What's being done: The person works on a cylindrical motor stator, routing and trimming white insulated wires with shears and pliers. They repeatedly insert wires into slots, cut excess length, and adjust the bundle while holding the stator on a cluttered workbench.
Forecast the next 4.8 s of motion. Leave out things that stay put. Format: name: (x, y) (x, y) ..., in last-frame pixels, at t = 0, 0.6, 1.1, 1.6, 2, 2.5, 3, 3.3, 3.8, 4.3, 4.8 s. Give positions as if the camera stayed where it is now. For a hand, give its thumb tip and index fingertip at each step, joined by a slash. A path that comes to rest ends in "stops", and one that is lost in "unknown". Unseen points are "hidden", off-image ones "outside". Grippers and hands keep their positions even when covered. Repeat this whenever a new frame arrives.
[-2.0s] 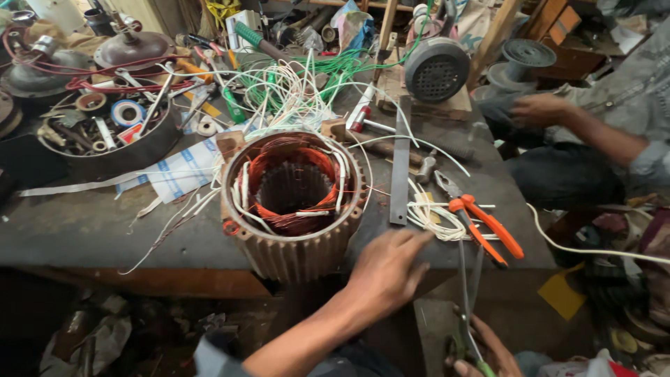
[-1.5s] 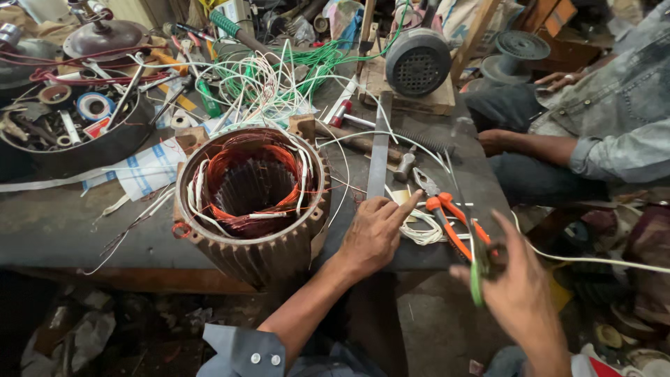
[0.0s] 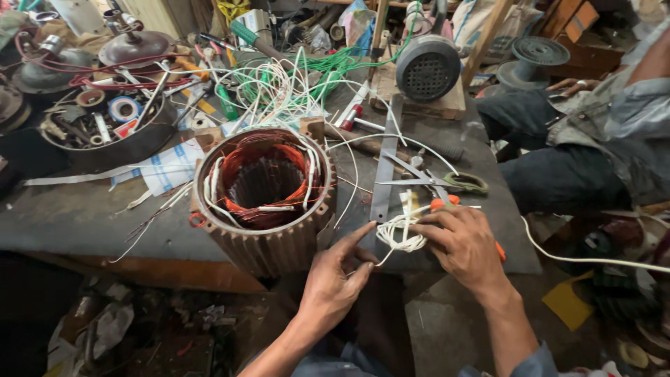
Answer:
bundle of white sleeving: (401, 234) (425, 253) (411, 249) (439, 230) (445, 224) (434, 207) (408, 181) (410, 166) (395, 151) (397, 182) (381, 194)
single white sleeve piece: hidden hidden hidden hidden hidden hidden (471, 241) (425, 325) (464, 218) (438, 219) (455, 198)
left hand: (370, 267)/(376, 220) (400, 229)/(400, 183) (409, 217)/(411, 172) (429, 245)/(436, 186) (432, 227)/(434, 165) (424, 205)/(415, 150) (390, 167)/(375, 149) (398, 155)/(385, 143) (402, 158)/(365, 123) (410, 220)/(420, 201) (408, 238)/(398, 179)
right hand: (428, 246)/(414, 225) (450, 269)/(435, 259) (409, 275)/(413, 234) (453, 235)/(449, 210) (467, 215)/(462, 199) (483, 222)/(486, 214) (503, 284)/(496, 276) (475, 337)/(472, 332) (488, 286)/(475, 270) (480, 268)/(456, 264) (518, 245)/(503, 233)

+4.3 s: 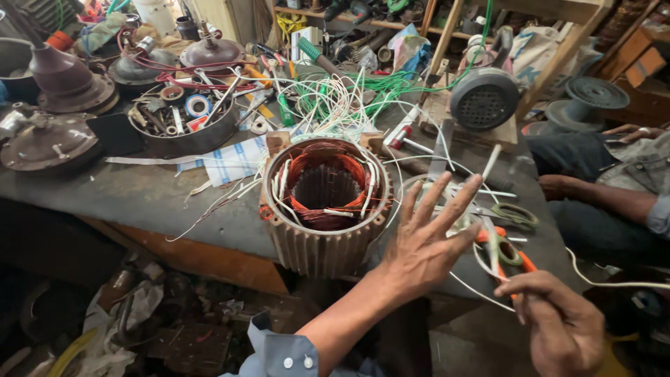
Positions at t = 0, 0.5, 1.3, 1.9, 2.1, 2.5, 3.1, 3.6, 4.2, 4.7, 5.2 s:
bundle of white sleeving: (452, 204) (431, 215) stops
single white sleeve piece: (493, 246) (514, 227) (424, 322) (378, 310) (390, 274) (418, 263) (458, 269) (420, 217) (369, 195) (360, 187) (323, 199)
left hand: (467, 243)/(481, 225) (460, 260)/(457, 201) (385, 319)/(376, 312) (358, 312)/(351, 303) (344, 282)/(343, 252) (337, 212)/(352, 167) (300, 185)/(305, 141) (310, 211)/(318, 160) (313, 197)/(317, 150) (317, 199)/(322, 150) (306, 196)/(322, 149)
right hand: (535, 301)/(510, 293) (580, 283)/(565, 268) (496, 331)/(474, 328) (415, 319)/(397, 304) (444, 299)/(432, 283) (448, 281)/(444, 268) (507, 279)/(500, 267) (438, 240)/(432, 222) (403, 201)/(403, 196) (397, 180)/(394, 172) (346, 185)/(342, 172)

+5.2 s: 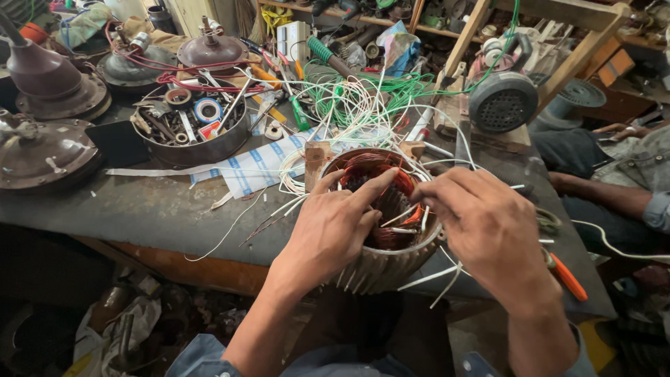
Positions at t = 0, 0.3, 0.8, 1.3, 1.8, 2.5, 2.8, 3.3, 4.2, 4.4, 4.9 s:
green-handled scissors: (543, 225) (543, 225) (543, 225) (543, 225) (543, 225) (543, 225) (515, 214) (581, 251) (552, 300) (556, 300) (586, 285)
single white sleeve piece: (401, 217) (393, 217) (390, 215) (402, 202) (452, 213) (529, 282) (514, 271) (501, 257) (500, 258) (456, 305) (453, 299)
left hand: (373, 212)/(394, 164) (373, 215)/(391, 161) (379, 217)/(397, 161) (384, 219)/(401, 153) (406, 227)/(414, 164) (509, 290)/(516, 228) (498, 275)/(486, 220) (490, 263)/(472, 217) (500, 262)/(481, 212) (496, 260)/(477, 211) (496, 250)/(476, 215)
right hand: (427, 203)/(423, 189) (409, 205)/(404, 189) (403, 207)/(400, 192) (417, 186)/(428, 144) (494, 200)/(530, 170) (545, 240)/(545, 207) (539, 251)/(528, 207) (575, 291)/(580, 251) (521, 334)/(513, 312) (527, 329)/(512, 315) (528, 311)/(558, 270)

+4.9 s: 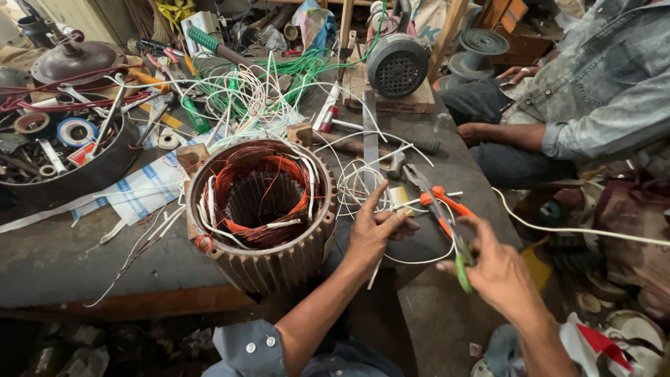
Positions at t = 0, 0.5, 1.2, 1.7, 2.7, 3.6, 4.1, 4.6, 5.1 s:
green-handled scissors: (454, 237) (425, 199) stops
single white sleeve piece: (375, 271) (391, 240) (415, 230) (386, 165) (353, 153) (351, 151) (356, 160) (354, 166) (336, 167)
left hand: (403, 215)/(386, 184) (403, 211)/(405, 188) (345, 269)/(321, 225) (291, 207)/(272, 158) (289, 212)/(266, 159) (290, 213)/(262, 158) (290, 213)/(262, 159) (290, 215)/(265, 157) (266, 217)/(246, 158)
right hand: (442, 266)/(465, 220) (415, 248)/(412, 232) (410, 250)/(411, 233) (345, 187)/(357, 152) (316, 183)/(332, 136) (317, 184)/(330, 139) (316, 188)/(330, 142) (312, 200)/(318, 177) (302, 200)/(309, 175)

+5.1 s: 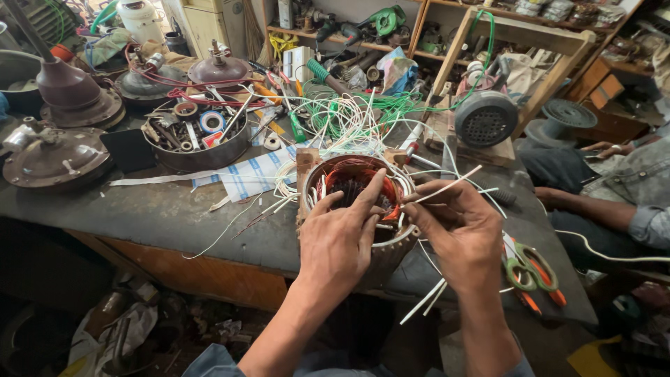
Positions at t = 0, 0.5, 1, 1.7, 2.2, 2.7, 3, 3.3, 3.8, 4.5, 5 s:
single white sleeve piece: (446, 187) (420, 188) (416, 196) (416, 192) (408, 201) (399, 190) (396, 186) (399, 184) (398, 183) (401, 183) (395, 190)
left hand: (374, 216)/(379, 164) (375, 221)/(375, 164) (375, 221)/(369, 162) (365, 228)/(363, 164) (362, 227)/(368, 164) (365, 232)/(358, 165) (362, 252)/(363, 175) (366, 269)/(380, 181) (360, 276)/(380, 185) (360, 217)/(387, 157) (357, 215)/(380, 144)
right hand: (408, 208)/(419, 189) (387, 216)/(390, 199) (387, 210)/(386, 198) (387, 207)/(387, 199) (375, 215)/(377, 207) (369, 201)/(381, 195) (370, 196)/(381, 193) (376, 194)/(382, 190) (378, 197)/(379, 189) (375, 197)/(380, 191) (377, 208)/(377, 194)

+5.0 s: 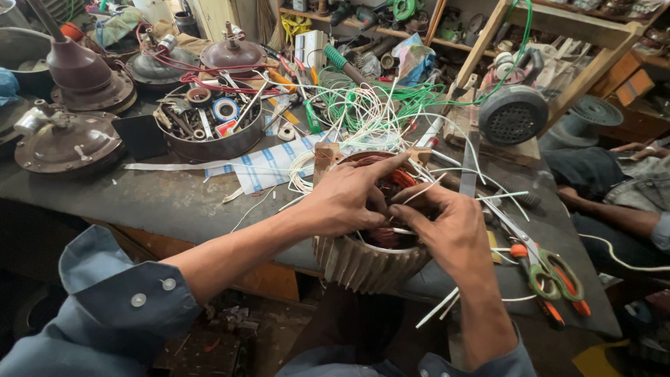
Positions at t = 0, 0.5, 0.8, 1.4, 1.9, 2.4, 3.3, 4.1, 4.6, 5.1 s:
single white sleeve piece: (419, 194) (416, 194) (417, 195) (415, 200) (413, 202) (415, 202) (413, 203) (408, 203) (400, 210) (409, 210)
left hand: (377, 219)/(405, 144) (375, 221)/(405, 145) (377, 221)/(409, 150) (374, 223)/(406, 152) (377, 223)/(404, 149) (406, 216)/(419, 136) (410, 207)/(421, 132) (406, 210)/(421, 132) (399, 211)/(422, 131) (409, 216)/(428, 134)
right hand: (399, 212)/(399, 198) (399, 213)/(395, 202) (400, 211)/(397, 198) (396, 218)/(395, 205) (451, 189)/(450, 170) (441, 180)/(436, 159) (440, 192)/(440, 160) (433, 194)/(441, 178) (420, 196)/(429, 180) (431, 207)/(429, 190)

